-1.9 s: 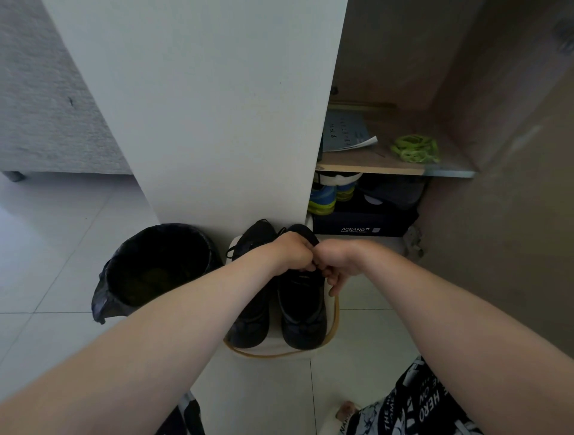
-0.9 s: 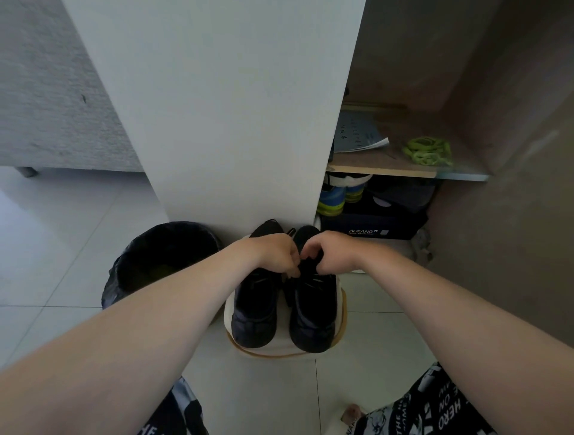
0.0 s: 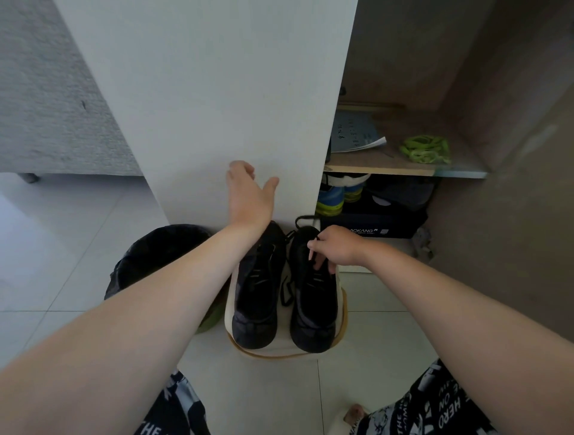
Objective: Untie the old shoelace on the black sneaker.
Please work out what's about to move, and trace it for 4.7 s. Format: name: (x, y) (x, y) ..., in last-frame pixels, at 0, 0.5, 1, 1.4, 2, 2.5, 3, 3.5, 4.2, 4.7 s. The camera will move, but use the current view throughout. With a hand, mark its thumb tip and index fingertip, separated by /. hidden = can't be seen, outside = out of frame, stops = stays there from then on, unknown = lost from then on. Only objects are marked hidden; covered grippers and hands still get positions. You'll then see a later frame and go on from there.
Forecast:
black shoelace: (309, 251) (317, 261) (314, 266) (312, 266) (303, 256) (305, 256) (302, 246) (305, 261) (294, 257) (283, 230)
left hand: (273, 177)/(255, 173) (312, 269)/(307, 268) (303, 252)/(301, 255) (310, 263)/(306, 261) (299, 253)/(299, 256) (296, 235)/(302, 247) (300, 220)/(303, 224) (299, 265)/(303, 260) (284, 241)/(283, 245) (257, 203)/(262, 206)
right hand: (309, 241)/(313, 261) (319, 229)/(317, 249) (335, 252)/(318, 253) (311, 254)/(310, 258) (295, 268)/(303, 258) (306, 278)/(310, 265) (301, 271)/(314, 252) (294, 247)/(309, 257) (302, 272)/(299, 265) (306, 277)/(302, 271)

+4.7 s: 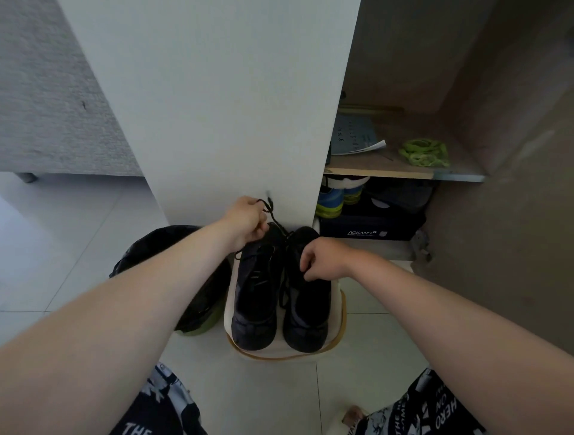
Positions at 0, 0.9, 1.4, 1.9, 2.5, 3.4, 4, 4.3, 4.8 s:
black shoelace: (283, 231) (316, 261) (317, 270) (314, 261) (321, 253) (317, 261) (316, 242) (308, 236) (319, 246)
left hand: (258, 205)/(263, 208) (313, 269)/(298, 263) (322, 250)/(311, 258) (305, 239)/(309, 235) (320, 260)/(313, 243) (313, 265)/(318, 225) (311, 227)/(313, 237) (291, 221)/(298, 216) (317, 223)/(327, 210)
right hand: (307, 278)/(302, 273) (315, 237)/(316, 252) (318, 270)/(323, 271) (319, 261)/(320, 266) (327, 243)/(326, 253) (318, 260)/(323, 262) (309, 230)/(314, 225) (320, 260)/(327, 260) (314, 232)/(322, 237)

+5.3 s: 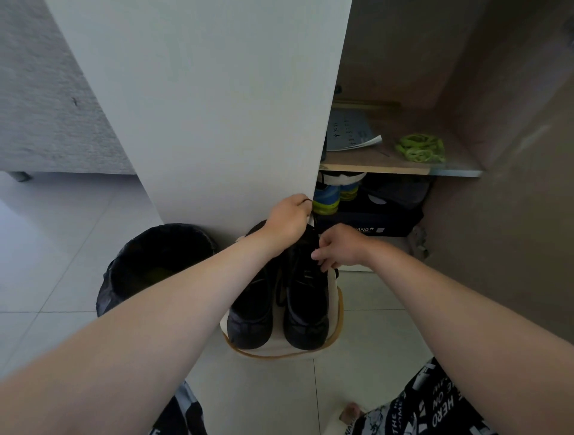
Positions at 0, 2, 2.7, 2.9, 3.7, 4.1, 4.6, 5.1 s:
black shoelace: (310, 237) (316, 241) (299, 253) (297, 254) (294, 252) (290, 249) (290, 246) (292, 242)
left hand: (304, 203)/(308, 214) (310, 266)/(300, 247) (297, 256)/(297, 259) (289, 246)/(292, 255) (286, 259)/(283, 257) (289, 239)/(288, 248) (279, 234)/(282, 231) (292, 251)/(290, 254)
right hand: (313, 254)/(322, 257) (328, 223)/(327, 229) (300, 273)/(301, 265) (302, 273)/(300, 260) (297, 262)/(296, 256) (287, 264)/(292, 250) (293, 254)/(306, 259) (285, 236)/(290, 234)

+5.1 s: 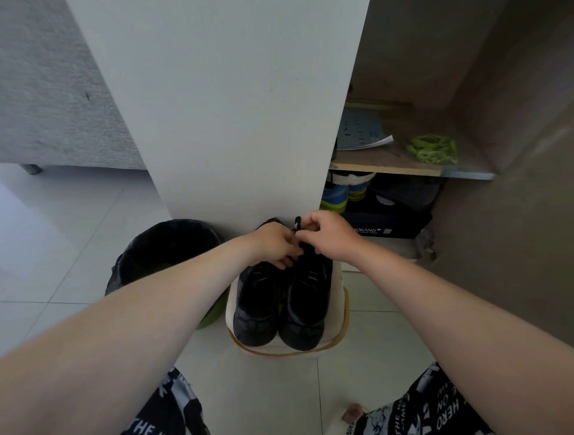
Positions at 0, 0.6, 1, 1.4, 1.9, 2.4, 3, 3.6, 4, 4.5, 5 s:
black shoelace: (300, 240) (297, 227) (296, 244) (298, 246) (298, 246) (293, 238) (316, 245) (313, 248) (312, 249) (316, 247) (320, 246)
left hand: (301, 250)/(299, 253) (286, 201)/(288, 208) (289, 243)/(293, 239) (299, 257)/(297, 255) (286, 240)/(285, 246) (291, 215)/(291, 211) (305, 254)/(309, 248) (301, 257)/(305, 247) (301, 259)/(312, 245) (306, 255)/(319, 233) (309, 251)/(316, 234)
right hand: (294, 235)/(299, 233) (298, 265)/(302, 261) (297, 250)/(301, 252) (294, 238)/(299, 241) (301, 265)/(305, 261) (321, 257)/(323, 258) (321, 247)/(326, 224) (319, 253)/(320, 255) (318, 255)/(315, 245) (321, 256)/(328, 258) (313, 235)/(330, 246)

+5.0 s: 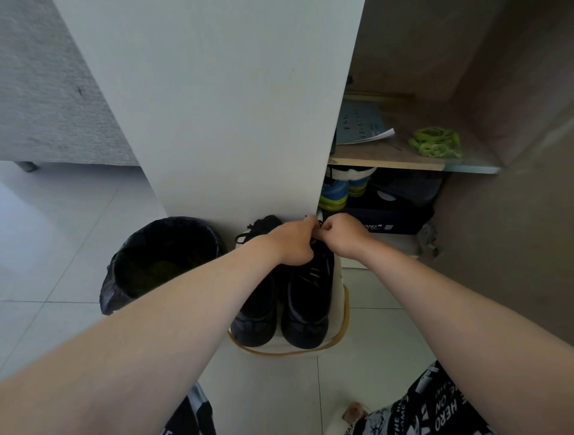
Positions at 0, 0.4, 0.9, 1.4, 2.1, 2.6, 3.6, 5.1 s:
left hand: (307, 249)/(315, 231) (311, 228)/(310, 231) (315, 228)/(310, 229) (312, 257)/(310, 234) (327, 224)/(320, 217) (309, 218)/(310, 223) (314, 233)/(312, 237) (317, 253)/(314, 254)
right hand: (311, 232)/(329, 243) (317, 252)/(319, 247) (318, 218)/(320, 223) (327, 227)/(329, 233) (314, 229)/(319, 229) (323, 251)/(321, 251) (316, 251)/(318, 246) (322, 232)/(326, 241)

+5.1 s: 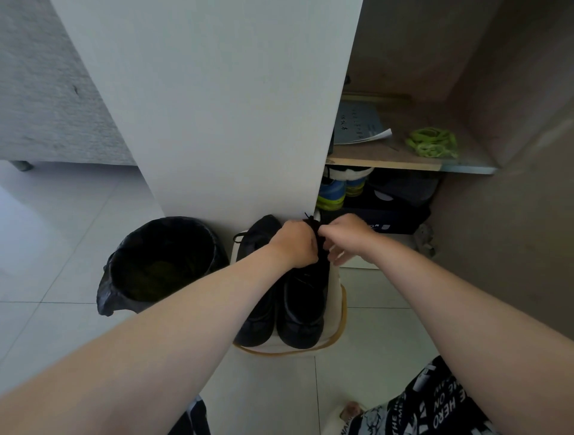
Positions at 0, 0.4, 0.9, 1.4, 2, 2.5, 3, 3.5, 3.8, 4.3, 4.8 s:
black shoelace: (317, 239) (317, 249) (316, 249) (323, 238) (318, 235) (318, 244) (318, 248) (318, 239) (314, 242) (304, 253) (302, 249)
left hand: (315, 253)/(312, 253) (320, 263)/(310, 257) (318, 266)/(311, 259) (316, 267)/(309, 262) (319, 248)/(312, 250) (324, 255)/(306, 253) (313, 259)/(308, 258) (307, 243)/(308, 244) (291, 246)/(287, 252) (299, 253)/(301, 253) (297, 238)/(294, 241)
right hand: (320, 232)/(324, 241) (318, 254)/(318, 257) (309, 260)/(320, 261) (336, 211)/(333, 209) (323, 233)/(322, 235) (319, 246)/(321, 253) (320, 249)/(325, 252) (340, 217)/(339, 218) (341, 239)/(328, 228) (306, 261)/(305, 253) (305, 247)/(304, 243)

